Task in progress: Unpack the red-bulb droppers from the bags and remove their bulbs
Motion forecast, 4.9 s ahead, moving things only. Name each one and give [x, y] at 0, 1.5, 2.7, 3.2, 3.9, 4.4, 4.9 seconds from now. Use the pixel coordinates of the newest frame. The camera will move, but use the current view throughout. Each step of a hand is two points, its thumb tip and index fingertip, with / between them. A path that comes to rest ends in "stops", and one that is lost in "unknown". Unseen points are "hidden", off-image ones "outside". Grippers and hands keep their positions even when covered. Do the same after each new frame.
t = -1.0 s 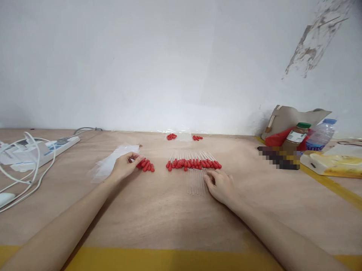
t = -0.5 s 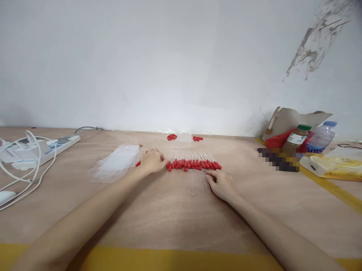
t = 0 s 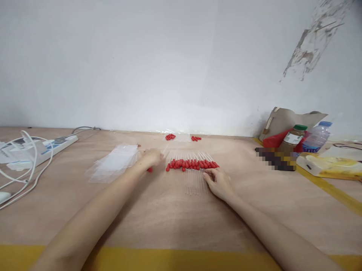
red rubber dropper bulb: hidden [167, 188] [133, 164] hidden hidden hidden hidden
clear glass dropper tube: [166, 154] [186, 193] [180, 186] hidden hidden hidden hidden
red rubber dropper bulb: hidden [171, 164] [171, 164] [171, 164] [172, 160] [175, 183] [174, 192]
clear glass dropper tube: hidden hidden hidden hidden [183, 155] [188, 184] [185, 193]
left hand: [163, 155]/[160, 159] [165, 189]/[166, 192] [133, 158]/[132, 162] [158, 163]/[158, 163] [171, 162]/[172, 164] [170, 185]/[175, 182] [175, 191]/[174, 194]
right hand: [205, 174]/[205, 173] [197, 191]/[197, 195] [174, 191]/[181, 186] [175, 191]/[181, 185] [204, 168]/[202, 166] [190, 188]/[185, 182] [189, 191]/[187, 193]

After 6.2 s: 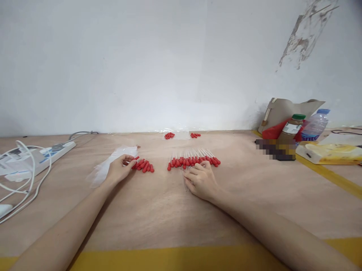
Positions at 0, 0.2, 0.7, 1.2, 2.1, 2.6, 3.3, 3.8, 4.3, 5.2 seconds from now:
red rubber dropper bulb: hidden hidden hidden hidden [171, 151] [178, 178] [179, 190] [172, 182] [134, 153] [134, 165]
clear glass dropper tube: hidden hidden hidden hidden [178, 151] [189, 177] [189, 190] [200, 166] [206, 162] [207, 178]
left hand: [137, 160]/[134, 160] [136, 160]/[135, 162] [136, 157]/[136, 157] [180, 164]/[178, 162] [171, 154]/[172, 153] [173, 181]/[175, 180] [177, 191]/[179, 192] [171, 183]/[174, 182] [135, 157]/[133, 151] [137, 158]/[135, 160]
right hand: [187, 176]/[184, 177] [182, 182]/[185, 180] [177, 197]/[184, 179] [210, 164]/[211, 168] [205, 170]/[206, 168] [197, 181]/[193, 171] [195, 189]/[194, 191] [208, 169]/[206, 172] [211, 167]/[212, 172] [210, 174]/[209, 174]

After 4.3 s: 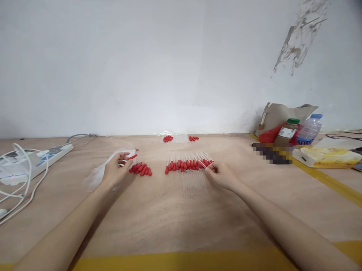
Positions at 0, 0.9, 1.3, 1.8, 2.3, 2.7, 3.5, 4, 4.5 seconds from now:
red rubber dropper bulb: [133, 157] [132, 169] hidden hidden hidden hidden hidden hidden hidden
clear glass dropper tube: [204, 166] [205, 182] hidden hidden hidden hidden hidden hidden hidden
red rubber dropper bulb: [167, 171] [167, 171] [167, 171] [160, 170] [174, 185] [174, 189] [179, 198] [164, 175] [136, 159]
clear glass dropper tube: hidden [170, 161] [170, 161] [167, 162] [189, 183] [186, 190] [189, 197] [209, 172] [207, 181]
left hand: [133, 160]/[132, 155] [135, 162]/[134, 164] [157, 169]/[155, 169] [160, 173]/[157, 174] [171, 188]/[171, 187] [177, 194]/[178, 187] [175, 198]/[174, 203] [162, 180]/[168, 173] [136, 162]/[133, 158]
right hand: [208, 171]/[209, 176] [208, 178]/[207, 177] [207, 176]/[205, 177] [208, 172]/[206, 176] [197, 184]/[193, 174] [190, 191]/[188, 191] [197, 194]/[199, 198] [215, 176]/[214, 180] [207, 175]/[206, 172]

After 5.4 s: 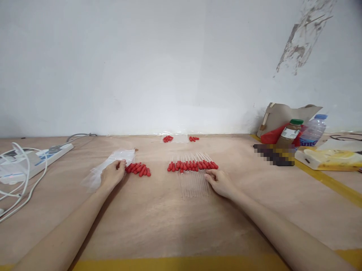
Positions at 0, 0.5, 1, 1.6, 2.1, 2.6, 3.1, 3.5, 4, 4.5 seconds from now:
red rubber dropper bulb: [169, 169] hidden hidden [176, 189] [179, 196] [178, 198] [150, 162] [124, 153] [125, 156] [125, 157]
clear glass dropper tube: hidden hidden [172, 158] [188, 189] [187, 196] [188, 197] [201, 170] [200, 178] [197, 184] hidden
left hand: [125, 161]/[126, 165] [170, 169]/[166, 167] [170, 162]/[166, 167] [173, 191]/[171, 191] [177, 197]/[175, 201] [171, 197]/[172, 201] [147, 168]/[151, 159] [125, 158]/[121, 153] [122, 158]/[121, 158] [124, 159]/[123, 158]
right hand: [206, 175]/[204, 173] [206, 176]/[204, 172] [206, 175]/[206, 172] [193, 191]/[188, 184] [194, 195]/[190, 196] [199, 193]/[198, 196] [206, 174]/[201, 172] [200, 180]/[198, 180] [193, 194]/[193, 182] [207, 174]/[206, 171]

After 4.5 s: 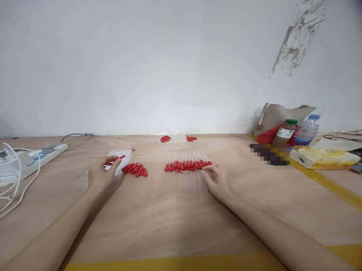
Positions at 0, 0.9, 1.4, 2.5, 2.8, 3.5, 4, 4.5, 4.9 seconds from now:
red rubber dropper bulb: [121, 157] [130, 161] [124, 169] hidden hidden hidden hidden hidden hidden
red rubber dropper bulb: [166, 168] [166, 168] [166, 168] [163, 174] [170, 184] [160, 188] [118, 155] [127, 159] [128, 161]
clear glass dropper tube: hidden [169, 159] [169, 159] [178, 167] [186, 183] [198, 185] [211, 172] [209, 183] [208, 185]
left hand: [120, 159]/[119, 159] [127, 162]/[125, 163] [122, 160]/[123, 162] [160, 177]/[158, 178] [166, 186]/[164, 189] [160, 190]/[161, 194] [120, 158]/[121, 154] [128, 162]/[125, 160] [128, 161]/[126, 162]
right hand: [204, 174]/[203, 171] [205, 176]/[206, 175] [205, 174]/[206, 175] [209, 167]/[210, 167] [194, 184]/[191, 176] [201, 181]/[199, 186] [216, 173]/[217, 178] [208, 177]/[209, 176] [207, 177]/[207, 174]

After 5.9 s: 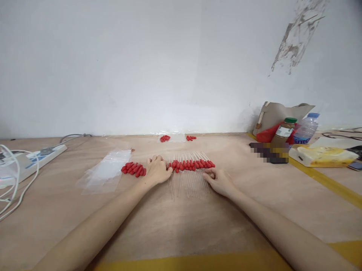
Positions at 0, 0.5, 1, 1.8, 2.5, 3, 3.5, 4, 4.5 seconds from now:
red rubber dropper bulb: [167, 169] [163, 169] [163, 176] [171, 198] [115, 155] [122, 158] [128, 160] [124, 165] hidden
clear glass dropper tube: [167, 159] [161, 159] [169, 163] [182, 196] [217, 170] [210, 177] [209, 184] hidden hidden
left hand: [171, 167]/[167, 171] [162, 172]/[163, 177] [161, 181]/[160, 183] [167, 200]/[173, 199] [115, 159]/[116, 154] [123, 161]/[120, 159] [127, 163]/[125, 163] [134, 162]/[132, 163] [146, 161]/[146, 164]
right hand: [205, 174]/[206, 173] [204, 174]/[204, 173] [205, 169]/[207, 166] [190, 196]/[190, 198] [222, 175]/[223, 181] [209, 177]/[210, 178] [206, 176]/[206, 172] stops

